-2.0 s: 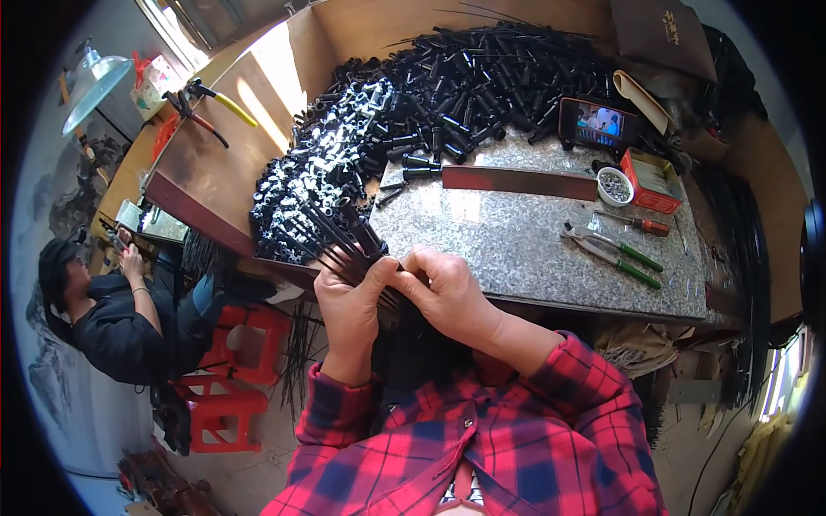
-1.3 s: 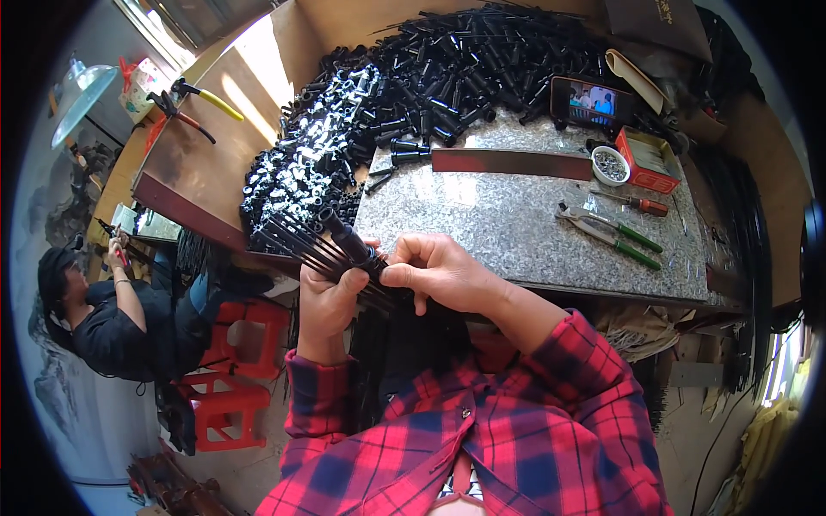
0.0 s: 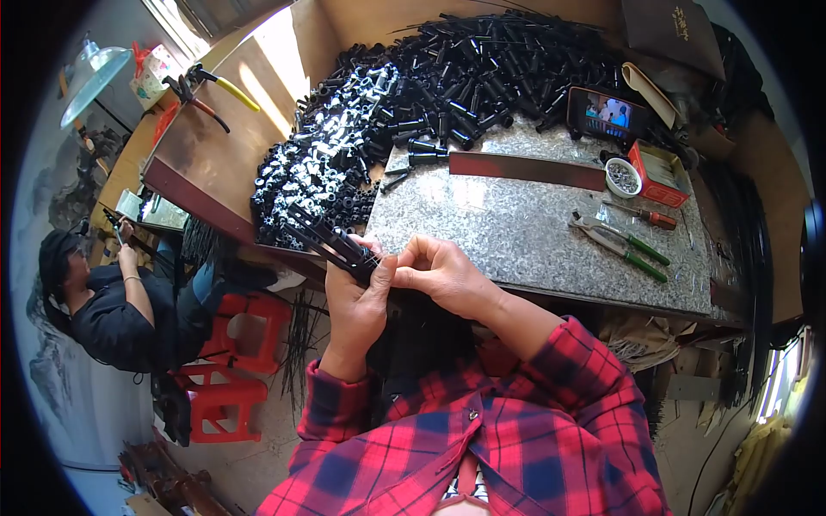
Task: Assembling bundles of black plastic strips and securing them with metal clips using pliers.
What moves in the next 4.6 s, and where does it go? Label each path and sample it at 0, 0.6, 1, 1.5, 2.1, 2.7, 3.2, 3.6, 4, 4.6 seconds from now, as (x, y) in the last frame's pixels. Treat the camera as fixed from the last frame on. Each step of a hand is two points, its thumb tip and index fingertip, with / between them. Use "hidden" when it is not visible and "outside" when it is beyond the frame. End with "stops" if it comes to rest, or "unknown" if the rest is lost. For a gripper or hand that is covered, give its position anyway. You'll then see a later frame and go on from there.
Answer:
bundle of black umbrella ribs: (357, 262) (392, 273) (409, 272) (416, 275) (438, 273) (444, 283) (441, 270) (438, 261) (436, 260) (441, 268)
green-handled pliers: (616, 241) (616, 241) (614, 240) (608, 226) (561, 250) (534, 334) (522, 325) (520, 318) (522, 300) (528, 302)
left hand: (390, 257)/(374, 246) (433, 271)/(422, 262) (453, 279)/(442, 268) (461, 283)/(452, 270) (492, 320)/(460, 244) (478, 335)/(486, 284) (490, 322)/(477, 280) (484, 307)/(477, 270) (477, 308)/(473, 255) (503, 311)/(467, 251)
right hand: (391, 274)/(402, 269) (483, 274)/(489, 245) (619, 254)/(632, 242) (611, 254)/(624, 251) (578, 254)/(589, 235) (538, 384)/(537, 368) (536, 369)/(536, 371) (552, 329)/(545, 344) (546, 333)/(540, 305) (537, 329)/(559, 318)

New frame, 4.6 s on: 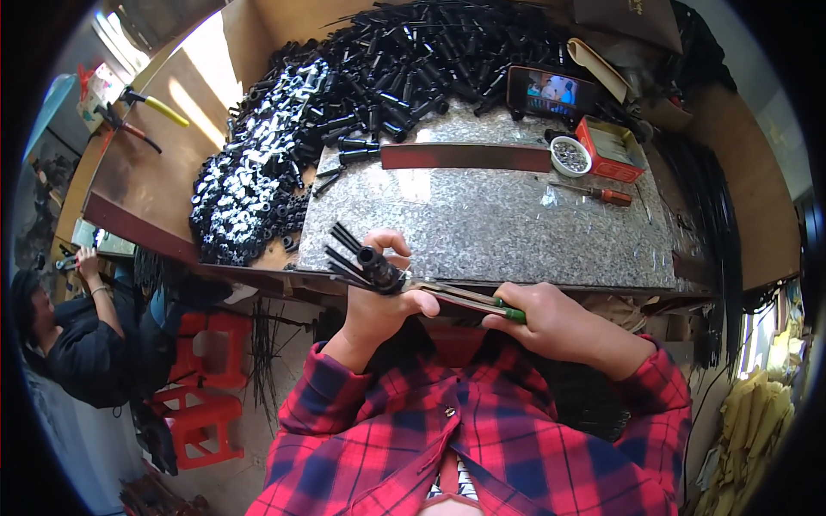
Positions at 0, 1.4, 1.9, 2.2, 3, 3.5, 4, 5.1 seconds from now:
bundle of black umbrella ribs: (376, 273) (358, 259) (354, 258) (373, 269) (388, 264) (398, 303) (411, 275) (435, 270)
green-handled pliers: (471, 301) (520, 270) (556, 243) (531, 259) (519, 274) (503, 343) (499, 314) (505, 295)
left hand: (445, 313)/(403, 251) (368, 287)/(391, 258) (375, 287)/(381, 270) (413, 318)/(396, 274) (449, 297)/(409, 274) (442, 356)/(437, 284) (451, 324)/(452, 276) (466, 320)/(455, 275)
right hand: (486, 325)/(510, 311) (524, 318)/(545, 288) (555, 289)/(591, 283) (562, 254)/(581, 244) (556, 276)/(576, 280) (534, 386)/(542, 371) (544, 336)/(546, 311) (553, 313)/(525, 274)

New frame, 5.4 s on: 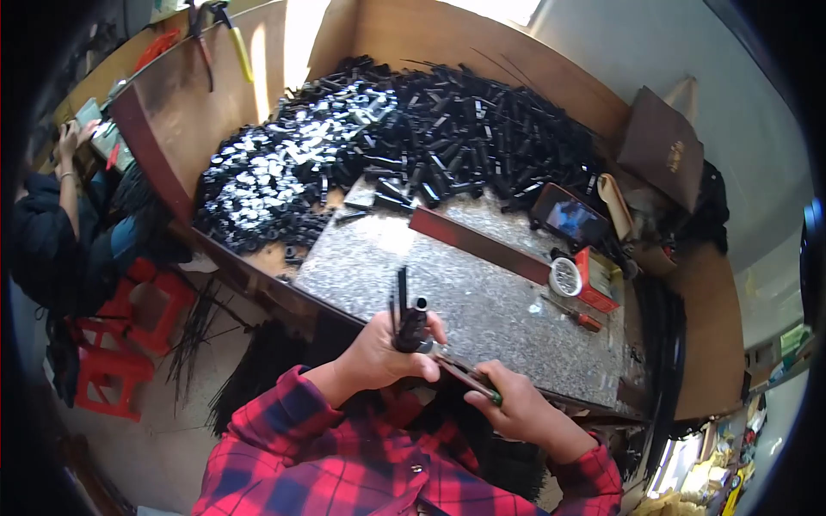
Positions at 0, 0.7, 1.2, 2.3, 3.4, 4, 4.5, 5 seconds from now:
bundle of black umbrella ribs: (409, 330) (391, 322) (388, 338) (439, 328) (392, 334) (376, 336) (359, 330) (344, 318)
green-handled pliers: (467, 378) (600, 270) (544, 258) (511, 319) (445, 352) (384, 389) (394, 367) (443, 361)
left hand: (439, 383)/(439, 336) (432, 358)/(421, 315) (428, 379)/(420, 323) (464, 370)/(458, 310) (426, 380)/(420, 311) (415, 377)/(414, 311) (404, 375)/(405, 316) (384, 369)/(395, 312)
right hand: (472, 399)/(475, 375) (592, 293)/(589, 293) (566, 277)/(566, 278) (465, 337)/(467, 333) (420, 352)/(427, 341) (413, 366)/(415, 352) (397, 362)/(409, 351) (468, 392)/(466, 340)

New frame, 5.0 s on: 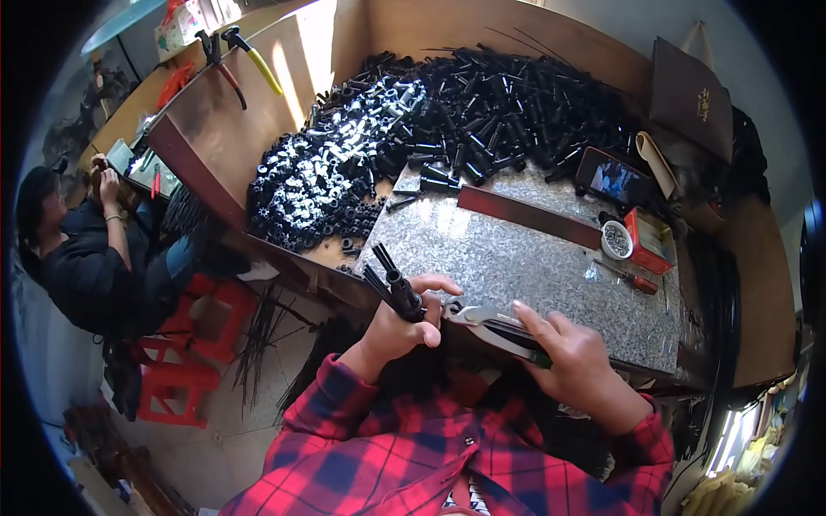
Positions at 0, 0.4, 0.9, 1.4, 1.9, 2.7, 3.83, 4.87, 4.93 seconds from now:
bundle of black umbrella ribs: (403, 298) (430, 300) (439, 303) (446, 306) (432, 312) (411, 294) (556, 399) (466, 376) (464, 369)
green-handled pliers: (503, 333) (509, 337) (516, 336) (520, 342) (514, 353) (491, 334) (555, 284) stops
left hand: (445, 343)/(452, 287) (463, 353)/(473, 310) (488, 342)/(479, 308) (493, 340)/(480, 310) (474, 362)/(471, 317) (457, 317)/(453, 296) (381, 284)/(443, 295) (403, 281)/(410, 191) (418, 292)/(418, 219)
right hand: (528, 361)/(523, 307) (536, 354)/(528, 309) (539, 350)/(534, 301) (543, 365)/(537, 309) (545, 376)/(538, 323) (504, 371)/(505, 314) (548, 411)/(553, 383) (443, 394)/(456, 384) (445, 395)/(457, 386)

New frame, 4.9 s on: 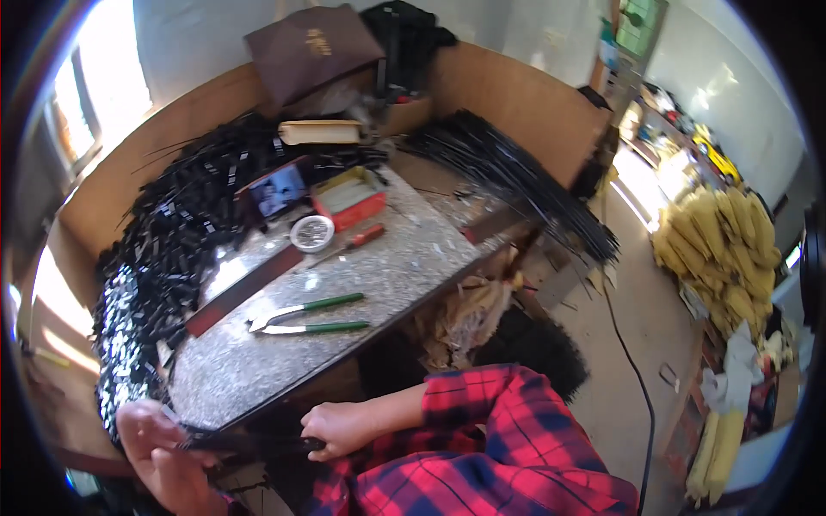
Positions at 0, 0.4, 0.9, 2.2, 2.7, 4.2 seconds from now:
bundle of black umbrella ribs: (277, 445) (251, 437) (238, 401) (243, 383) (233, 388) (226, 402)
small black plastic notch cap: hidden hidden hidden (149, 355) (171, 353) (172, 356)
left hand: (152, 445)/(138, 400) (238, 431)/(224, 420) (208, 386)/(206, 373) (156, 364)/(152, 351) (162, 360)/(158, 342) (174, 368)/(162, 352)
right hand: (319, 460)/(324, 445) (314, 456)/(286, 427) (244, 392)/(254, 380) (226, 351)/(221, 329) (216, 371)/(213, 355) (202, 370)/(199, 359)

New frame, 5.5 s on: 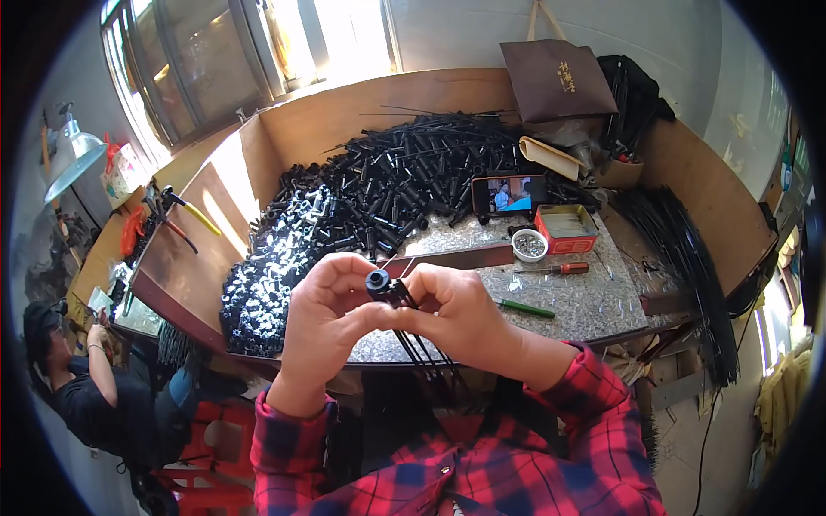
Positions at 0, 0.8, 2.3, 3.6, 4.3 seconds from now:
bundle of black umbrella ribs: (416, 338) (388, 338) (413, 362) (416, 384) (414, 382)
green-handled pliers: (506, 307) (506, 307) (490, 306) (465, 388) (472, 387)
small black plastic notch cap: (378, 281) (365, 312) (407, 350) (410, 378) (409, 376)
left hand: (388, 306)/(377, 262) (407, 324)/(384, 298) (426, 351)/(417, 347) (441, 409)/(435, 377) (438, 412)/(437, 381)
right hand: (387, 317)/(410, 310) (387, 333)/(406, 326) (502, 337)/(514, 337) (499, 426)/(487, 405) (496, 429)/(496, 415)

